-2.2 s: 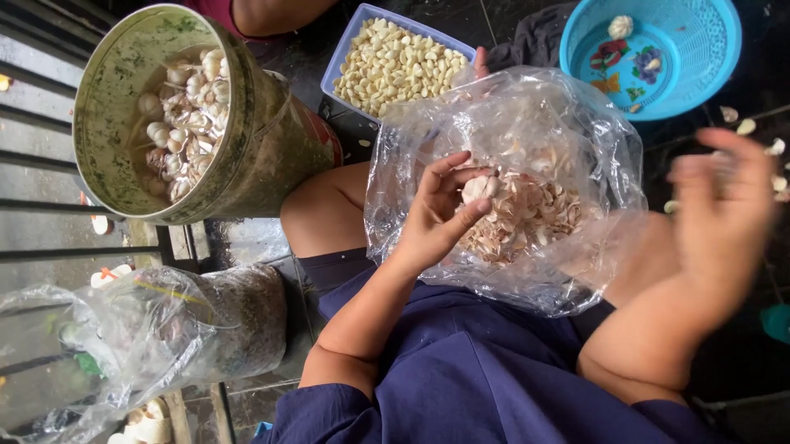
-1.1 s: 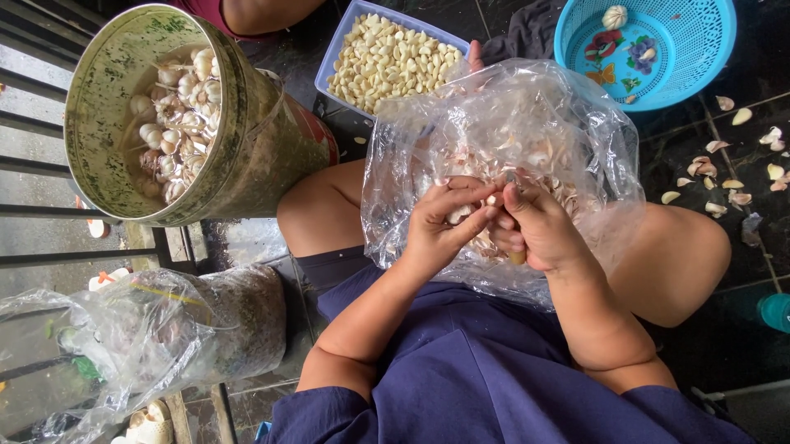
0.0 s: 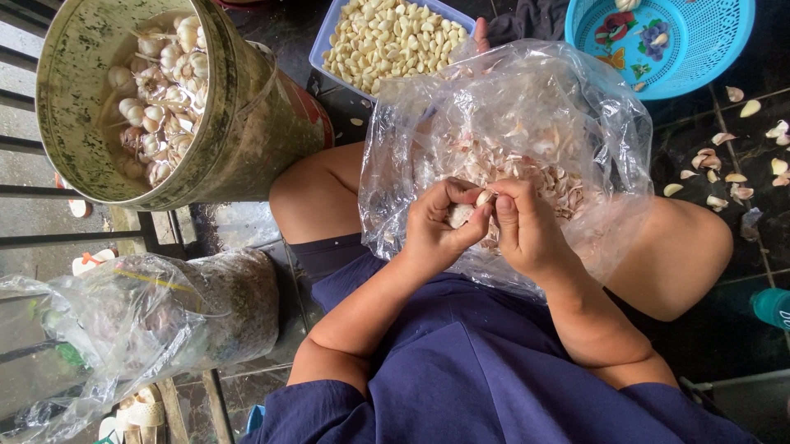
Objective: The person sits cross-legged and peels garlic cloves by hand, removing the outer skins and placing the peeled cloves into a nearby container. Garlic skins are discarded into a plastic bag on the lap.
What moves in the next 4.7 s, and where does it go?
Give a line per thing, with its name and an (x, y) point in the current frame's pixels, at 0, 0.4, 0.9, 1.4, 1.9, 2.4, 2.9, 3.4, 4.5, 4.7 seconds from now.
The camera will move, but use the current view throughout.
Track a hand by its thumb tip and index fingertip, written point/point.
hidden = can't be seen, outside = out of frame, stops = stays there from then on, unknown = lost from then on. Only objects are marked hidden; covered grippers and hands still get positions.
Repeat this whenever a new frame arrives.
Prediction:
partial garlic bulb: (460, 216) (466, 222) (456, 210) (448, 208) (445, 209) (446, 207) (443, 209) (443, 211) hidden hidden
garlic clove: (484, 197) (488, 203) (485, 205) (475, 198) (473, 197) (476, 197) (478, 194) (476, 198) (444, 167) (393, 76)
left hand: (492, 207)/(481, 202) (493, 213)/(483, 209) (488, 212)/(491, 188) (477, 212)/(473, 183) (478, 210)/(472, 185) (474, 207)/(475, 183) (480, 204)/(474, 183) (479, 209)/(471, 189) (444, 164)/(443, 164) (381, 54)/(362, 26)
right hand: (505, 195)/(490, 183) (506, 196)/(493, 194) (509, 199)/(502, 200) (514, 188)/(506, 183) (493, 211)/(484, 197) (497, 198)/(484, 188) (504, 189)/(496, 178) (494, 202)/(485, 188) (510, 188)/(501, 182) (498, 192)/(492, 181)

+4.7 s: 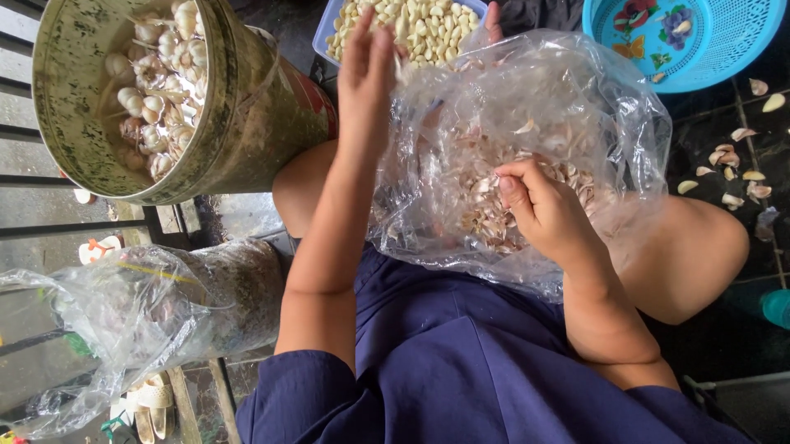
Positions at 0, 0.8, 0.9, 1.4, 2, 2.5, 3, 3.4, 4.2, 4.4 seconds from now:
partial garlic bulb: hidden (489, 194) (487, 195) (461, 195) (465, 199) (475, 189) (480, 193) (473, 194) (444, 188) (441, 193)
small paring knife: hidden (522, 195) (521, 191) (530, 215) (532, 203) (774, 171) (511, 212) (500, 211) (534, 197) (543, 195)
tiny garlic clove: hidden hidden hidden (511, 182) (495, 193) hidden hidden hidden hidden hidden
left hand: (388, 38)/(370, 8) (481, 210)/(475, 161) (482, 211)/(476, 160) (487, 210)/(495, 164) (500, 202)/(497, 190) (467, 206)/(464, 119) (474, 229)/(451, 150) (457, 194)/(488, 180) (431, 159)/(460, 172) (437, 171)/(446, 162)
right hand: (506, 185)/(501, 174) (498, 193)/(500, 181) (502, 185)/(498, 181) (521, 182)/(501, 186) (495, 207)/(497, 182) (743, 132)/outside (479, 207)/(490, 178) (485, 204)/(482, 180) (509, 198)/(509, 187) (522, 187)/(523, 176)

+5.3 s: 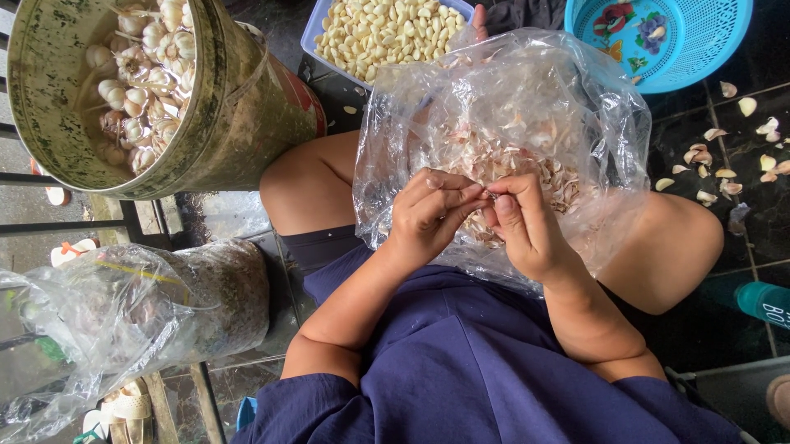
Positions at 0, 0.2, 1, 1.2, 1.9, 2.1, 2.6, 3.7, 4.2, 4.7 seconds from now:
partial garlic bulb: hidden hidden (431, 197) (443, 200) (446, 203) stops
small paring knife: (491, 197) (495, 195) (511, 185) (494, 187) (492, 190) (492, 191) (486, 189) hidden hidden (516, 193)
garlic clove: (484, 195) (483, 194) (454, 177) (469, 185) (483, 191) (478, 193) (477, 194) (478, 186) stops
left hand: (482, 200)/(480, 193) (479, 196)/(477, 198) (450, 180)/(456, 167) (470, 191)/(471, 174) (479, 201)/(480, 192) (478, 195)/(483, 183) (480, 201)/(472, 191) (483, 198)/(469, 188) (476, 196)/(469, 176) (486, 198)/(478, 184)
right hand: (505, 200)/(488, 191) (502, 202)/(489, 192) (522, 182)/(506, 179) (496, 197)/(498, 186) (501, 196)/(487, 187) (506, 188)/(488, 182) (502, 188)/(485, 182) (498, 193)/(486, 180) (506, 186)/(493, 189) (491, 189)/(493, 184)

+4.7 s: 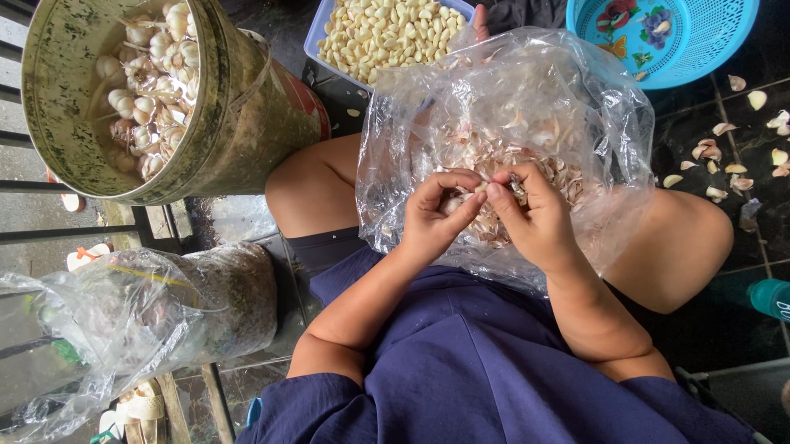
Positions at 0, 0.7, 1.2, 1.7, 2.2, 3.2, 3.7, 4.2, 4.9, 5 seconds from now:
partial garlic bulb: (453, 203) (451, 204) (449, 205) (442, 174) (434, 141) (470, 195) (473, 197) (461, 185) (471, 189) (471, 188)
small paring knife: (518, 192) (524, 199) (519, 201) (527, 190) (519, 193) (530, 189) (536, 188) (707, 158) (509, 216) (511, 214)
garlic clove: (483, 187) (487, 195) (477, 188) (403, 47) hidden hidden hidden hidden hidden hidden
left hand: (488, 198)/(480, 184) (488, 201)/(485, 194) (480, 195)/(479, 176) (398, 63)/(403, 44) (385, 85)/(434, 64) (439, 134)/(488, 154) (437, 128)/(492, 153) (426, 123)/(476, 145) (425, 147)/(484, 150) (427, 149)/(485, 153)
right hand: (493, 189)/(496, 184) (495, 195)/(500, 193) (493, 202)/(499, 203) (502, 196)/(503, 193) (493, 184)/(497, 168) (478, 200)/(478, 193) (504, 193)/(505, 185) (687, 125)/(696, 124) (479, 205)/(482, 198) (482, 202)/(483, 197)

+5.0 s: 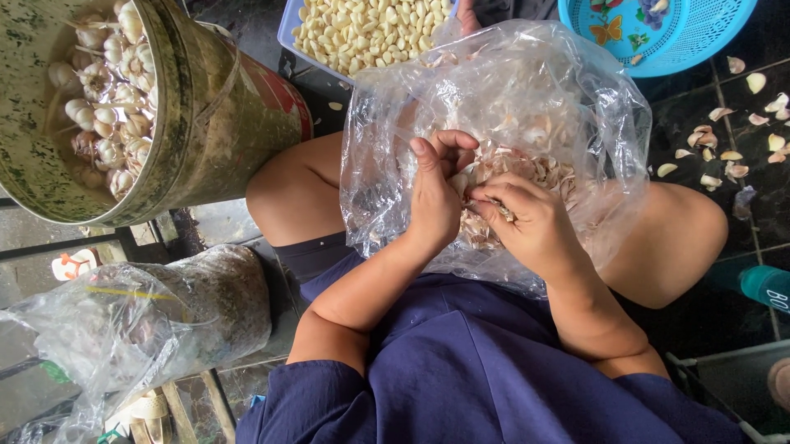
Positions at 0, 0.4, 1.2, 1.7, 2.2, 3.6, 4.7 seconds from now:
partial garlic bulb: (460, 185) (460, 180) (468, 182) (458, 181) (441, 208) (447, 213) hidden
small paring knife: (504, 212) (481, 212) (493, 204) (501, 207) (521, 220) hidden hidden
garlic clove: hidden hidden hidden hidden (493, 211) (487, 212) (495, 193)
left hand: (413, 145)/(475, 146) (414, 147)/(470, 150) (425, 146)/(479, 160) (407, 137)/(461, 146) (469, 193)/(471, 169) (485, 220)/(480, 211) (486, 203)/(489, 187)
right hand: (473, 200)/(474, 194) (459, 204)/(469, 190) (469, 206)/(476, 191) (475, 200)/(467, 189) (500, 204)/(497, 198) (503, 216)/(491, 207) (510, 201)/(501, 190)

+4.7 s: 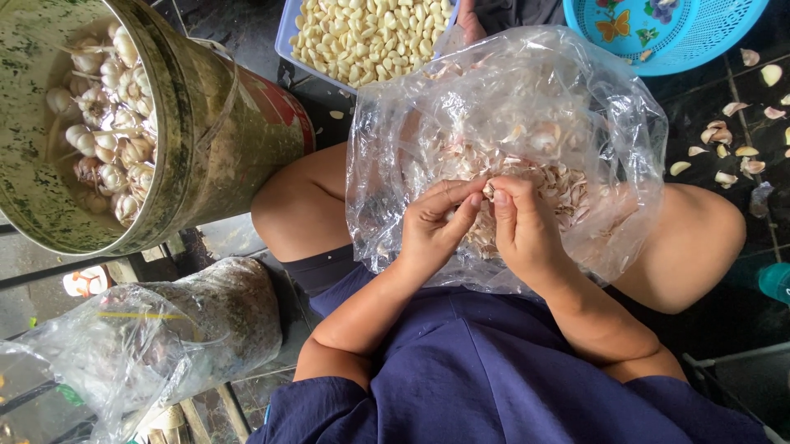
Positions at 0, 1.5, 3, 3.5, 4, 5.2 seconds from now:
partial garlic bulb: hidden (440, 206) (431, 205) (378, 126) (462, 202) (444, 197)
small paring knife: hidden hidden (509, 211) (501, 195) hidden (513, 192)
garlic clove: (488, 190) (472, 188) (443, 164) hidden hidden hidden
left hand: (479, 200)/(481, 184) (472, 196)/(467, 185) (431, 156)/(443, 160) (300, 80)/(343, 31) (424, 141)/(484, 121) (425, 149)/(455, 180)
right hand: (503, 197)/(494, 186) (503, 188)/(483, 181) (476, 217)/(474, 217) (468, 206)/(480, 186) (484, 203)/(471, 185) (486, 194)/(490, 193)

